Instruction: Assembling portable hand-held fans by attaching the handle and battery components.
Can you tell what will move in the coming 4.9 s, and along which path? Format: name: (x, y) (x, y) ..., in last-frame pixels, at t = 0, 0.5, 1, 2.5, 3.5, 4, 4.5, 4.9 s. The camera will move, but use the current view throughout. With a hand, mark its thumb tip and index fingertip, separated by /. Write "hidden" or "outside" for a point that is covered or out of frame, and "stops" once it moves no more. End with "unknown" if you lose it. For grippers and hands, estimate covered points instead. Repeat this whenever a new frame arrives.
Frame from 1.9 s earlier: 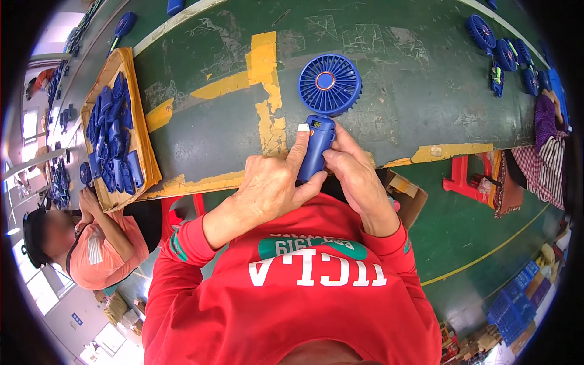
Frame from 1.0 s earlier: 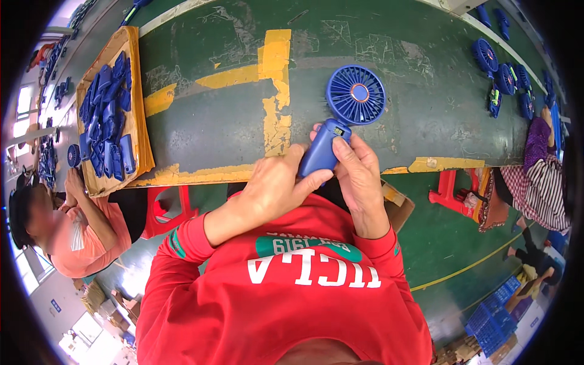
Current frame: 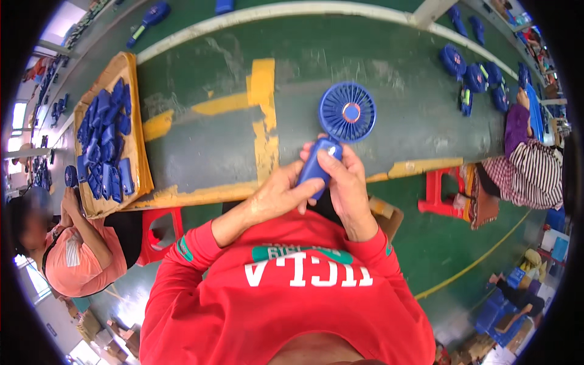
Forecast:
blue hand-held fan: (338, 133) outside outside hidden hidden hidden hidden hidden
blue hand-held fan: hidden outside outside (290, 116) (318, 151) (312, 144) (319, 136) (312, 132)
left hand: (319, 181)/(316, 183) (210, 8)/(200, 3) outside (292, 115)/(278, 85) (314, 150)/(310, 118) (314, 132)/(302, 113) (300, 137)/(289, 104) (313, 158)/(316, 147)
right hand: (326, 152)/(321, 137) (337, 141)/(330, 132) (338, 130)/(333, 123) (331, 155)/(319, 129) (331, 151)/(313, 161) (315, 169)/(305, 167) (318, 149)/(310, 161) (317, 156)/(308, 154)

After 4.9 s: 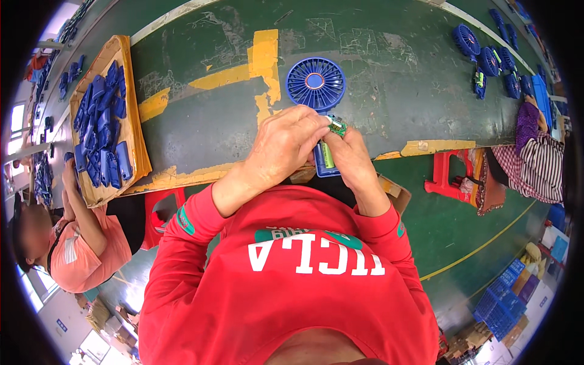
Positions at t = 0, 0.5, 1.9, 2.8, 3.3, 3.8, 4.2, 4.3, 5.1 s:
blue hand-held fan: (318, 102) (321, 105) (318, 104) (316, 101) (315, 102) (322, 106) (320, 104) (322, 104) (334, 105)
left hand: (319, 132)/(323, 120) (311, 127)/(310, 123) (304, 132)/(310, 122) (309, 136)/(325, 118) (327, 150)/(334, 139) (314, 144)/(314, 136) (321, 149)/(320, 142) (315, 146)/(311, 141) (304, 158)/(302, 155)
right hand: (323, 129)/(313, 128) (327, 122)/(314, 127) (333, 119)/(313, 121) (328, 126)/(316, 118) (325, 116)/(316, 123) (327, 119)/(319, 125) (326, 117)/(318, 122) (326, 117)/(319, 123) (336, 120)/(324, 117)

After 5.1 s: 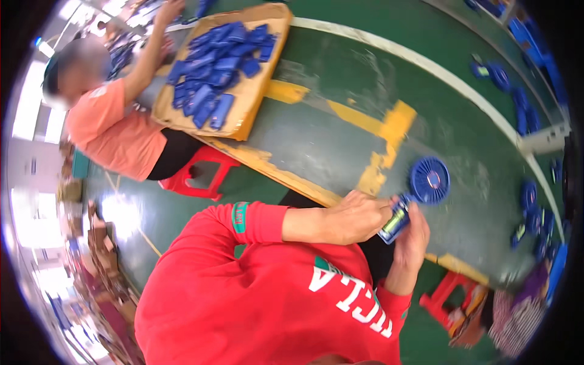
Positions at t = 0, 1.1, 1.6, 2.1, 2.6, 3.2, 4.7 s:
blue plastic handle cover: hidden (339, 135) (374, 177) (407, 208) (407, 216) (404, 215) (409, 211)
left hand: (378, 220)/(379, 217) (327, 133)/(329, 130) (341, 185)/(347, 158) (376, 225)/(375, 190) (383, 233)/(389, 190) (378, 235)/(385, 193) (396, 226)/(384, 225)
right hand: (415, 206)/(405, 198) (414, 201)/(402, 196) (417, 203)/(403, 195) (409, 218)/(403, 193) (405, 223)/(402, 193) (402, 215)/(399, 193) (412, 204)/(409, 190)

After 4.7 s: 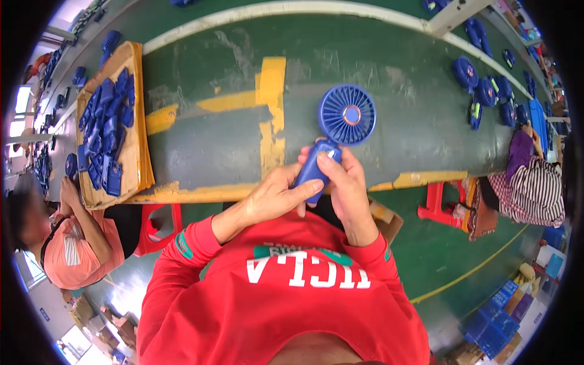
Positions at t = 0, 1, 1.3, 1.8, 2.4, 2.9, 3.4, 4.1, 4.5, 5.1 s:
blue hand-held fan: (338, 136) outside outside outside hidden hidden hidden hidden hidden hidden
blue plastic handle cover: (318, 166) outside outside outside hidden hidden hidden hidden hidden hidden
blue hand-held fan: hidden outside outside (311, 68) (289, 115) (293, 120) (290, 113) (307, 141) (311, 147) (318, 143)
left hand: (319, 185)/(312, 187) outside outside (292, 34)/(309, 39) (273, 87)/(282, 82) (280, 94)/(290, 90) (278, 91)/(286, 86) (272, 108)/(311, 117) (303, 123)/(309, 119) (307, 135)/(293, 115)
right hand: (325, 155)/(318, 142) (346, 159)/(344, 152) (345, 156)/(343, 149) (308, 157)/(313, 119) (333, 177)/(297, 179) (318, 194)/(293, 196) (304, 191)/(310, 184) (333, 164)/(313, 174) (313, 174)/(303, 176) (317, 160)/(307, 165)

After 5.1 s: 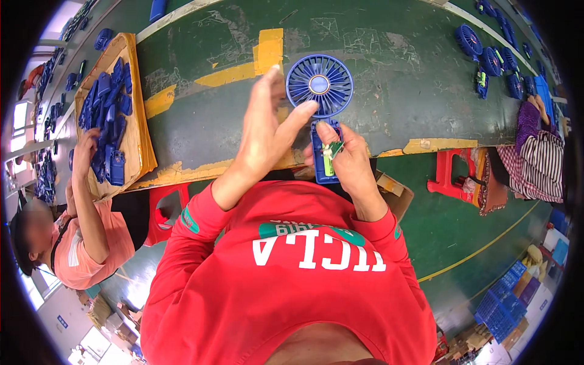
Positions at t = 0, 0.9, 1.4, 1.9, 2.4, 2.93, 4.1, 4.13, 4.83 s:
blue hand-held fan: (322, 108) (324, 106) (326, 105) (325, 105) (323, 105) (321, 104) (329, 105) (329, 105) (343, 103)
left hand: (309, 98)/(293, 78) (311, 127)/(315, 119) (309, 126)/(309, 125) (312, 125)/(310, 125) (311, 127)/(315, 119) (312, 149)/(329, 123) (322, 135)/(320, 128) (322, 135)/(320, 128) (266, 118)/(263, 115)
right hand: (322, 124)/(311, 132) (326, 122)/(315, 126) (347, 114)/(320, 122) (344, 118)/(322, 121) (339, 121)/(321, 124) (326, 137)/(318, 120) (337, 120)/(325, 121) (337, 120)/(325, 121) (347, 117)/(334, 115)

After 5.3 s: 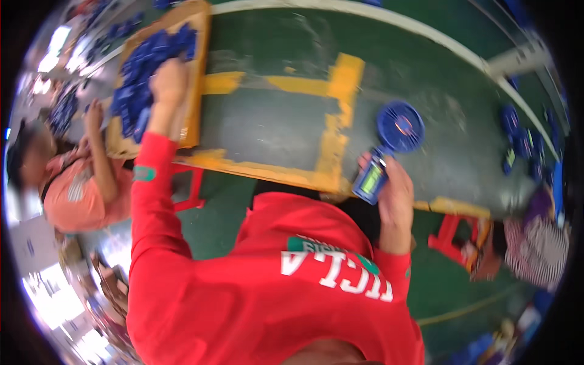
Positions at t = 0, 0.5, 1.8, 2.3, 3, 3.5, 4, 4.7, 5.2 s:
blue hand-held fan: (391, 146) (387, 147) (382, 144) (381, 146) (391, 149) (408, 166) (400, 158) outside outside
blue plastic handle cover: hidden (317, 131) (357, 174) (358, 177) (364, 178) (372, 189) (367, 183) outside outside
left hand: (182, 62)/(176, 72) (306, 134)/(306, 118) (359, 200)/(364, 156) (359, 202)/(364, 157) (372, 190)/(358, 190) (376, 209)/(366, 183) (370, 198)/(361, 196) (324, 2)/outside outside
right hand: (391, 159)/(377, 153) (390, 160)/(375, 155) (379, 185)/(373, 154) (380, 175)/(371, 153) (388, 174)/(376, 155) (395, 186)/(391, 161) (385, 176)/(386, 156) (398, 169)/(397, 158) (395, 178)/(395, 170)

